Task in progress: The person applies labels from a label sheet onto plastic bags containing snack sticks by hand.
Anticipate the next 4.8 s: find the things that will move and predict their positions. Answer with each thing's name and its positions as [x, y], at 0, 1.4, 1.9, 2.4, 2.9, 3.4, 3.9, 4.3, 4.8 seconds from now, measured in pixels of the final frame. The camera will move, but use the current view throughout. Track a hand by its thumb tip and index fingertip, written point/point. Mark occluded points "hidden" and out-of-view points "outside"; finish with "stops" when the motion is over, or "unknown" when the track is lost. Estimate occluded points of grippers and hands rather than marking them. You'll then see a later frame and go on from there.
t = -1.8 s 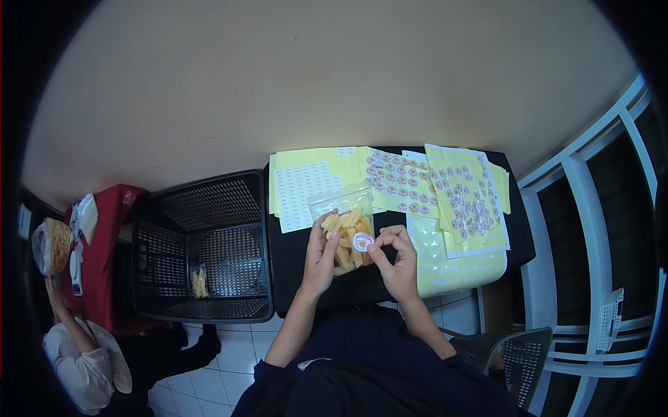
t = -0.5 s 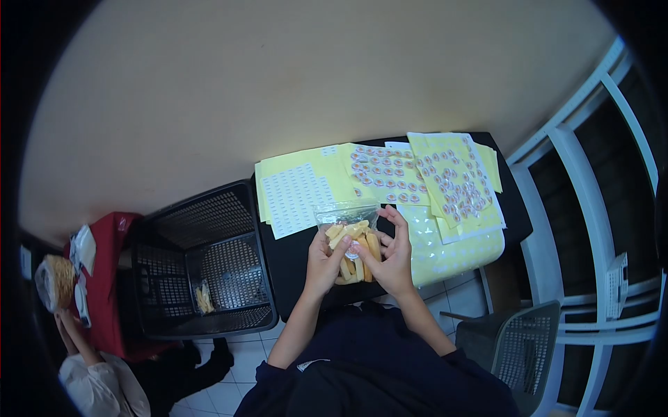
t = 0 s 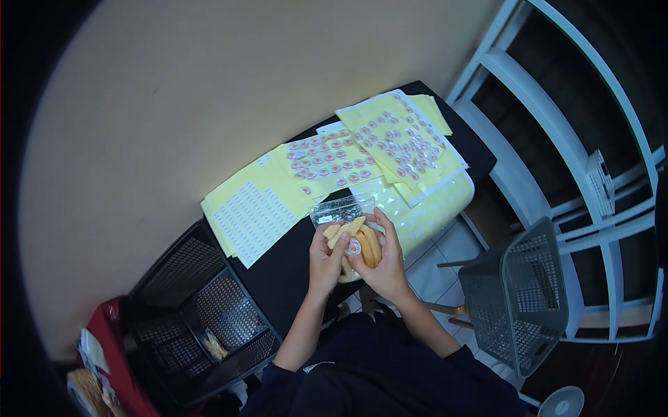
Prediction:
clear zip bag of snack sticks: [349, 239] [514, 266] [415, 268] [277, 306] [286, 289] [278, 285] [292, 278] stops
round white and pink label: [353, 247] [528, 271] [493, 243] [391, 253] [397, 216] [470, 152] [470, 143] stops
left hand: [345, 234]/[343, 223] [526, 265]/[520, 253] [417, 270]/[409, 256] [265, 315]/[268, 301] [275, 296]/[274, 284] [272, 293]/[266, 284] [290, 283]/[277, 279] stops
right hand: [351, 253]/[378, 210] [530, 273]/[528, 271] [497, 242]/[494, 239] [398, 247]/[390, 251] [384, 220]/[388, 219] [473, 151]/[475, 149] [472, 142]/[473, 142] [470, 143]/[472, 142] [439, 160]/[436, 154]

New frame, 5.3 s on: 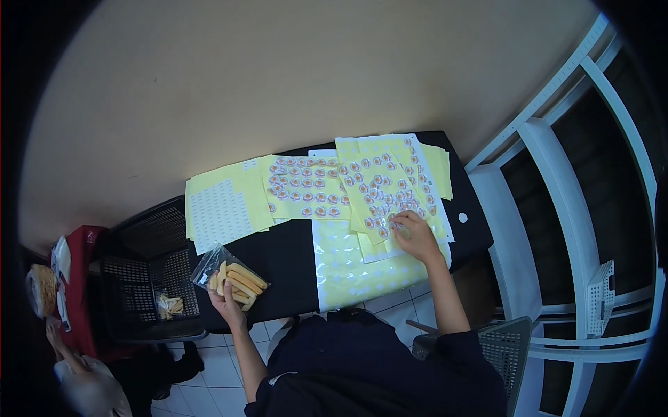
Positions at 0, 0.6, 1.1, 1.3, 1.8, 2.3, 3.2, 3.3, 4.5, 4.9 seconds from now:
clear zip bag of snack sticks: [231, 278] [262, 281] [262, 281] [262, 281] [262, 281] [262, 281] [262, 281] [262, 281] [274, 279] [279, 264]
round white and pink label: [462, 218] [373, 196] [271, 176] [202, 181] [188, 181] [188, 183] [193, 183] stops
left hand: [226, 281]/[216, 272] [198, 234]/[179, 230] [205, 235]/[194, 228] [207, 231]/[194, 220] [202, 222]/[186, 206] [204, 222]/[192, 208] [226, 266]/[210, 250] [248, 284]/[229, 264] [283, 294]/[265, 277] [282, 282]/[267, 256]
right hand: [401, 226]/[399, 218] [454, 208]/[457, 207] [279, 178]/[280, 173] [207, 179]/[209, 178] [190, 178]/[192, 178] [188, 182]/[189, 179] [355, 226]/[357, 218] [397, 243]/[399, 236] [373, 227]/[374, 227] [355, 232]/[359, 227]

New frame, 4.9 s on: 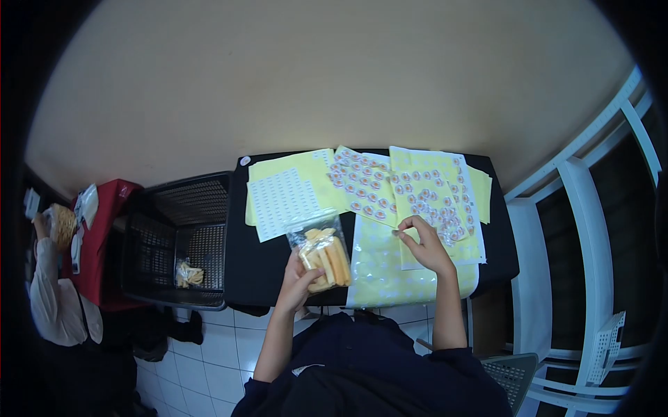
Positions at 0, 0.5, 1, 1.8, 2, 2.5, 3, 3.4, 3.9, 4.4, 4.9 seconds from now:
clear zip bag of snack sticks: [320, 252] [311, 253] [307, 261] [304, 250] [304, 249] [300, 246] [309, 256] [355, 301] [498, 388] [440, 380] hidden
round white and pink label: [397, 232] [308, 252] [300, 260] [305, 256] [304, 256] [301, 253] [308, 265] [355, 313] [497, 392] hidden hidden
left hand: [322, 269]/[310, 242] [307, 268]/[305, 236] [300, 275]/[301, 241] [304, 261]/[299, 235] [302, 251]/[299, 235] [294, 246]/[296, 232] [305, 271]/[307, 243] [355, 308]/[361, 290] [428, 387]/[440, 355] [399, 384]/[401, 364] [314, 370]/[309, 354]
right hand: [399, 235]/[404, 231] [312, 247]/[305, 243] [303, 255]/[281, 241] [307, 252]/[330, 211] [307, 256]/[333, 216] [298, 261]/[325, 224] [314, 268]/[350, 244] [362, 318]/[403, 298] [492, 395]/[501, 393] [453, 390]/[450, 396] [427, 334]/[430, 325]

